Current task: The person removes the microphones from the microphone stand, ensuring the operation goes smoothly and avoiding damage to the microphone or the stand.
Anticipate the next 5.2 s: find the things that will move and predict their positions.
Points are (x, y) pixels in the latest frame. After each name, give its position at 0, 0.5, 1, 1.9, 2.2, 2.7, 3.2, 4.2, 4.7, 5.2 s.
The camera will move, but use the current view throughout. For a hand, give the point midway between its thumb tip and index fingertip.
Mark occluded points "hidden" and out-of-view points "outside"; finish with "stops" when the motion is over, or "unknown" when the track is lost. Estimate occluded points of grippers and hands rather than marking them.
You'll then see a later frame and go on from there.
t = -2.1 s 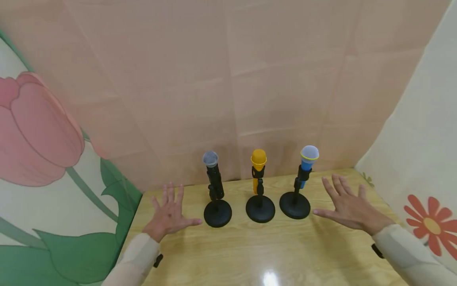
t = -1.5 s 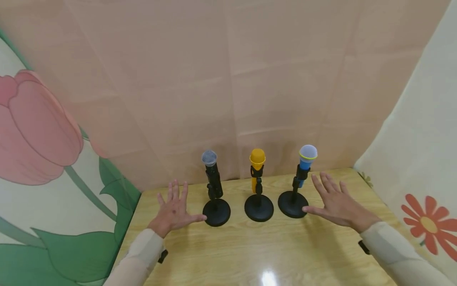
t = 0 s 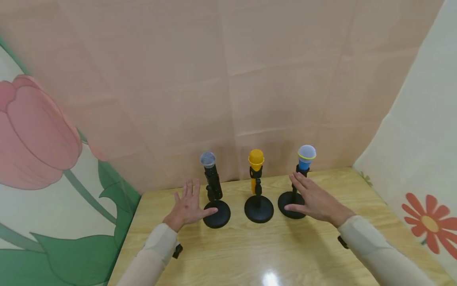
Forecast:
black microphone with silver head: (212, 175) (212, 175) (212, 175) (212, 175) (212, 175) (212, 175) (218, 180) (230, 188) (232, 190) (234, 191)
black microphone stand with round base: (216, 207) (216, 207) (216, 207) (216, 207) (216, 207) (215, 207) (217, 210) (223, 214) stops
right hand: (297, 192) (294, 189) (290, 185) (283, 185) (280, 186) (278, 185) (275, 185) (268, 183) (263, 183) (255, 182)

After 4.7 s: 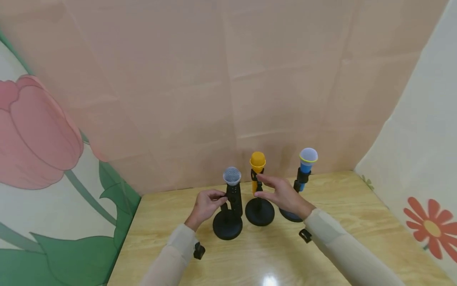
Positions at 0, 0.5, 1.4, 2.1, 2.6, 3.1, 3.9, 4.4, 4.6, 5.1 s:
right hand: (264, 185) (256, 184) (248, 185) (242, 186) (240, 186) (240, 185) (239, 183) stops

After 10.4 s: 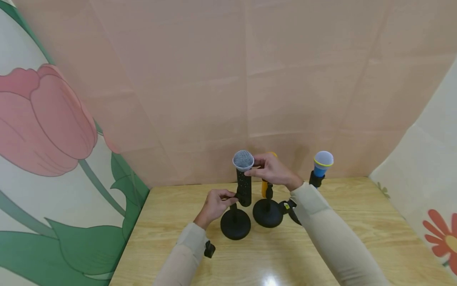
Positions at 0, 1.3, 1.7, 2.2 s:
right hand: (251, 171) (253, 168) (255, 166) (258, 162)

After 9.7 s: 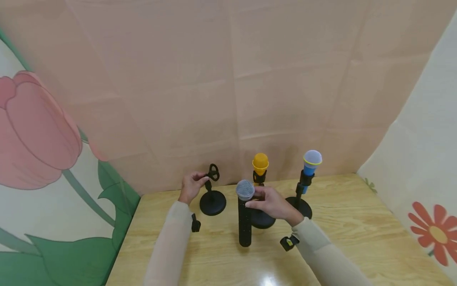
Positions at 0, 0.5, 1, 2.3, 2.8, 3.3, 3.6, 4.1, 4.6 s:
black microphone with silver head: (245, 214) (237, 221) (232, 233) (221, 243) (219, 246) stops
right hand: (252, 199) (244, 205) (237, 212) (226, 218) unknown

